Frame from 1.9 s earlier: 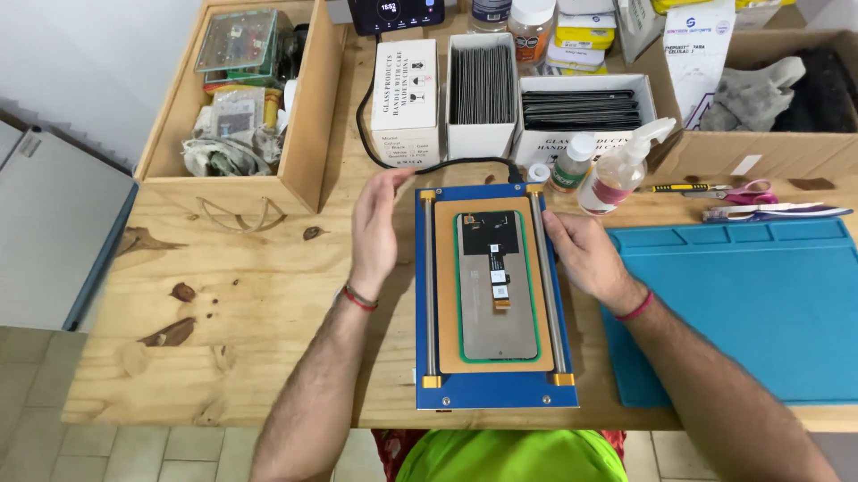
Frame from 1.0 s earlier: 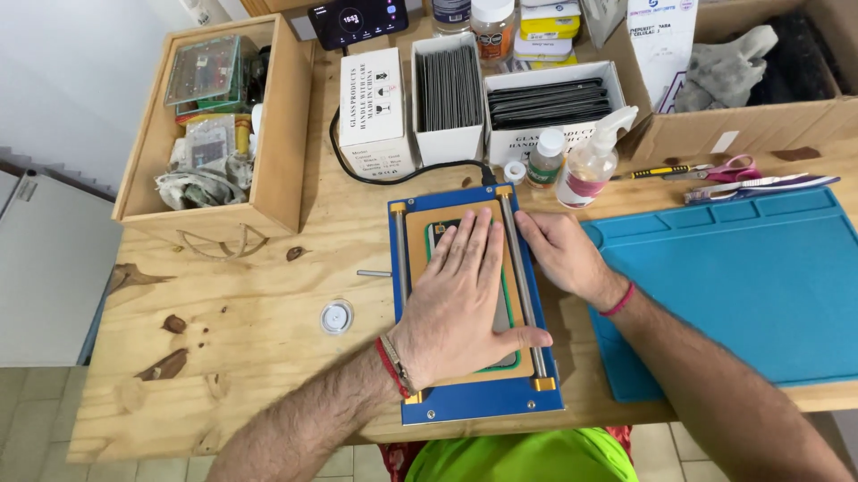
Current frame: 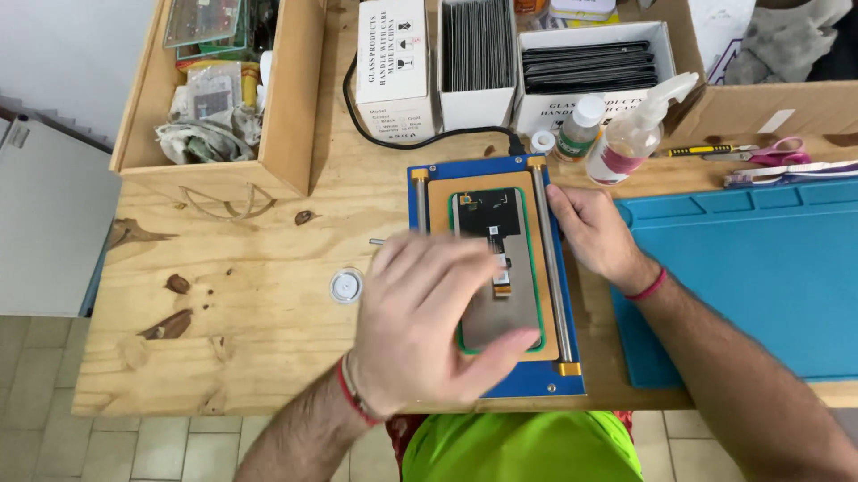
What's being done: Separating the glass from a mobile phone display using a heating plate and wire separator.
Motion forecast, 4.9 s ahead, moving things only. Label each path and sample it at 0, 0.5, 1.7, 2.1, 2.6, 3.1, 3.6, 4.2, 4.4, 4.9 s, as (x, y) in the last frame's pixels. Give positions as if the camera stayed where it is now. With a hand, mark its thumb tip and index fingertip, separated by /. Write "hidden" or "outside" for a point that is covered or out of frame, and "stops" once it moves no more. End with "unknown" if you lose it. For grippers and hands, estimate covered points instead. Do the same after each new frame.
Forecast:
small round spool of cutting wire: (346, 285) (346, 285) (345, 289) (332, 271) (274, 332) (353, 224) (401, 213) (375, 235) stops
short metal rod wire handle: (378, 241) (378, 241) (378, 241) (364, 227) (323, 187) (536, 162) hidden hidden hidden (683, 286)
left hand: (535, 333)/(497, 275) (575, 337)/(523, 191) (344, 287)/(341, 276) (321, 265)/(322, 261) (264, 319)/(273, 302) (377, 216)/(328, 158) (404, 186)/(426, 190) (407, 216)/(405, 202) (411, 203)/(407, 212) (411, 202)/(407, 217)
right hand: (551, 190)/(577, 223) (546, 191)/(568, 224) (365, 223)/(395, 219) (363, 284)/(342, 280) (301, 179)/(367, 174) (545, 143)/(502, 160) (612, 172)/(615, 207) (598, 212)/(589, 214) (618, 223)/(617, 240) (660, 251)/(661, 258)

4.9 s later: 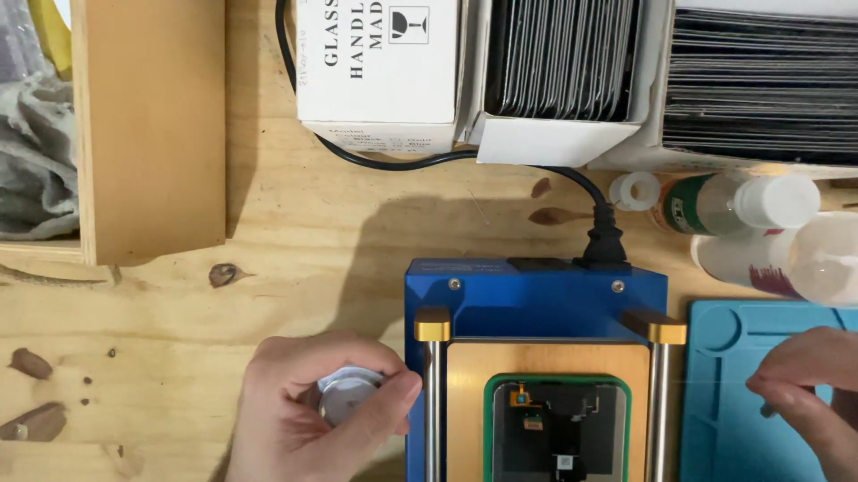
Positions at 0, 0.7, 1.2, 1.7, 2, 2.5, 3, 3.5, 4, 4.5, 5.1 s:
small round spool of cutting wire: (353, 396) (357, 397) (360, 394) (359, 394) (359, 393) (364, 390) (357, 378) (362, 379) (349, 373) (340, 380) (354, 375)
short metal rod wire handle: (770, 408) (783, 409) (785, 410) (781, 405) (767, 400) (740, 390) (727, 397) (726, 393) (713, 393) (705, 407) (701, 411)
left hand: (418, 377)/(410, 403) (426, 377)/(408, 405) (428, 370)/(410, 399) (425, 371)/(405, 402) (423, 372)/(409, 402) (426, 369)/(413, 395) (405, 358)/(391, 372) (409, 360)/(396, 376) (394, 354)/(383, 372) (377, 359)/(371, 370) (394, 354)/(386, 369)
right hand: (761, 370)/(755, 372) (768, 382)/(767, 377) (764, 384)/(773, 376) (768, 371)/(766, 376) (750, 372)/(751, 366) (722, 357)/(719, 367) (709, 361)/(709, 379) (708, 357)/(705, 366) (696, 357)/(686, 360) (683, 367)/(671, 373) (675, 373)/(670, 386)

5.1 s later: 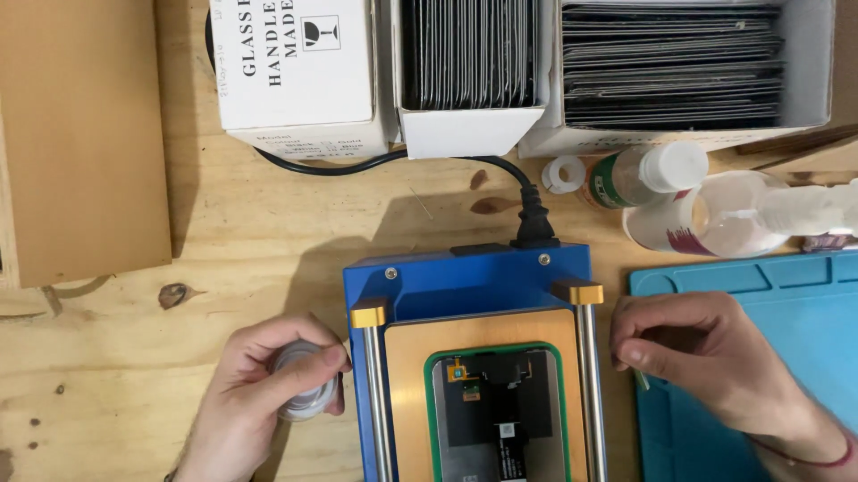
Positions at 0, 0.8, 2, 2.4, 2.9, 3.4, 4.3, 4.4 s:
short metal rod wire handle: (641, 378) (635, 387) (634, 406) (645, 403) (655, 424) (622, 442) hidden hidden
left hand: (342, 355)/(337, 371) (335, 356)/(334, 369) (334, 363)/(332, 373) (326, 364)/(326, 376) stops
right hand: (617, 345)/(615, 358) (610, 355)/(604, 368) (604, 374)/(600, 390) (610, 368)/(605, 378) (605, 381)/(598, 390) (594, 405)/(599, 416) (602, 432)/(610, 420) (600, 431)/(607, 417)

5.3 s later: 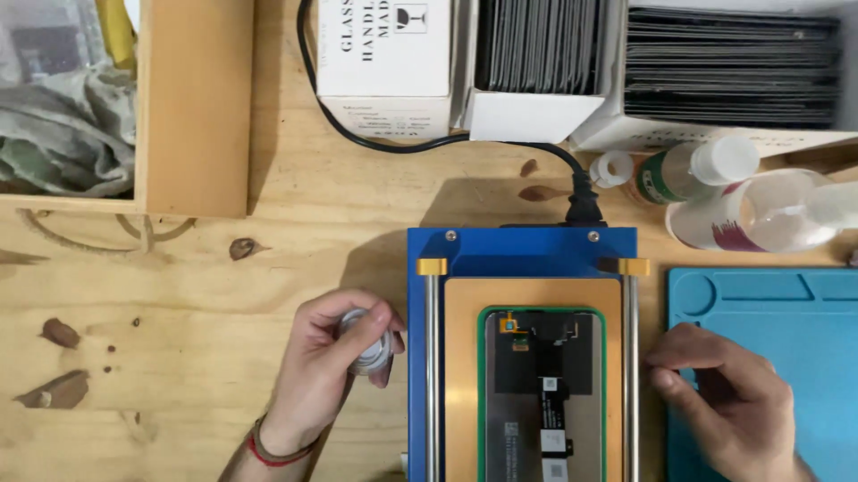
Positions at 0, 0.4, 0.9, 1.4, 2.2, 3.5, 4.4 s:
small round spool of cutting wire: (365, 340) (369, 351) (360, 366) (354, 376) (358, 358) (347, 369) (340, 376)
short metal rod wire handle: hidden hidden hidden (670, 370) (638, 393) (683, 406) (689, 401)
left hand: (387, 313)/(394, 331) (396, 320)/(399, 348) (386, 334)/(388, 362) (380, 345)/(383, 372) (374, 331)/(377, 340) (358, 341)/(357, 357) (344, 351)/(346, 348)
right hand: (655, 376)/(652, 361) (680, 356)/(670, 346) (686, 343)/(673, 336) (676, 341)/(665, 330) (640, 380)/(639, 377) (649, 349)/(638, 377) (666, 348)/(635, 377)

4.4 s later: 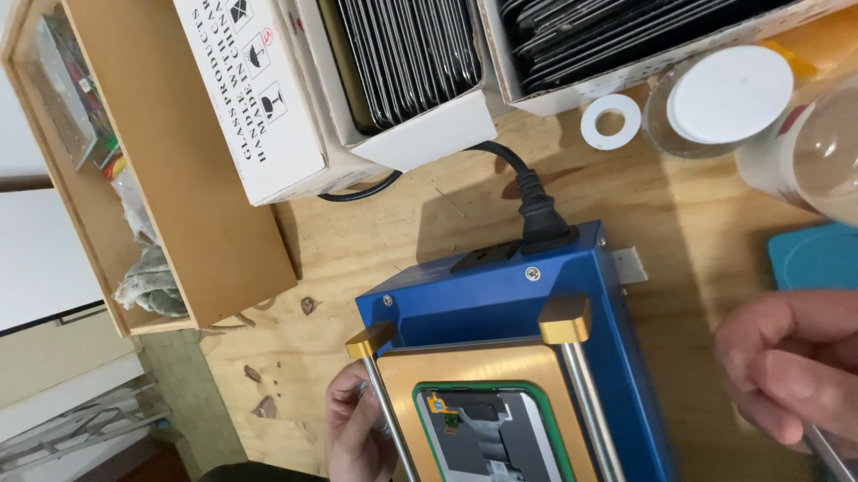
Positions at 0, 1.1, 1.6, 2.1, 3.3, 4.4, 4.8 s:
small round spool of cutting wire: (377, 408) (374, 399) (368, 404) (360, 404) (365, 413) (410, 433) (434, 442)
left hand: (375, 387)/(384, 379) (374, 377)/(383, 374) (370, 380)/(377, 394) (365, 386)/(371, 381) (368, 385)/(385, 409) (423, 403)/(430, 434) (451, 416)/(454, 442)

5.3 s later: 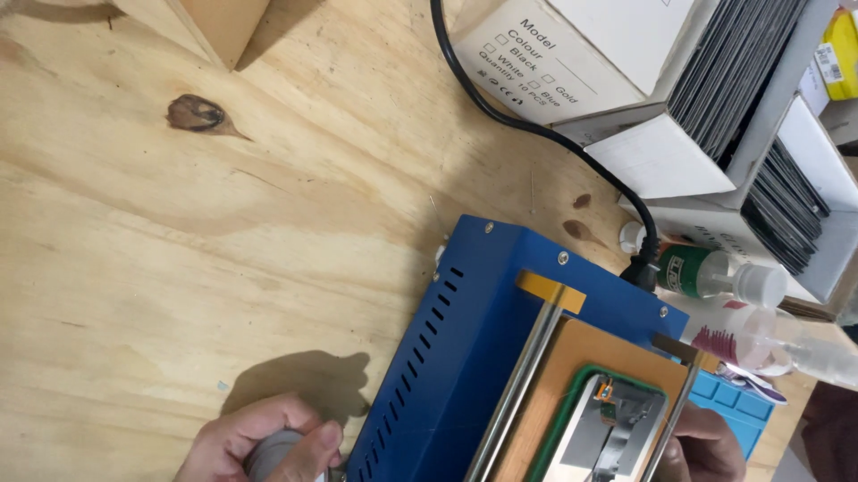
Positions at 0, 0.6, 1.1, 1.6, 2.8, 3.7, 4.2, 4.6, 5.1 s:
small round spool of cutting wire: (286, 461) (278, 439) (266, 427) (282, 426) (335, 398) (380, 426) (362, 432) (340, 441) (319, 450)
left hand: (342, 425)/(332, 466) (322, 403)/(321, 429) (296, 380)/(296, 414) (304, 376)/(311, 407) (366, 351)/(358, 379) (421, 383)/(410, 410) (404, 389)/(395, 419) (386, 396)/(374, 430) (361, 409)/(351, 441)
right hand: (664, 430)/(655, 423) (654, 442)/(641, 433) (627, 451)/(624, 440) (617, 459)/(615, 447) (578, 471)/(579, 459) (591, 442)/(594, 441) (605, 434)/(604, 431) (607, 432)/(605, 425) (618, 431)/(612, 417)

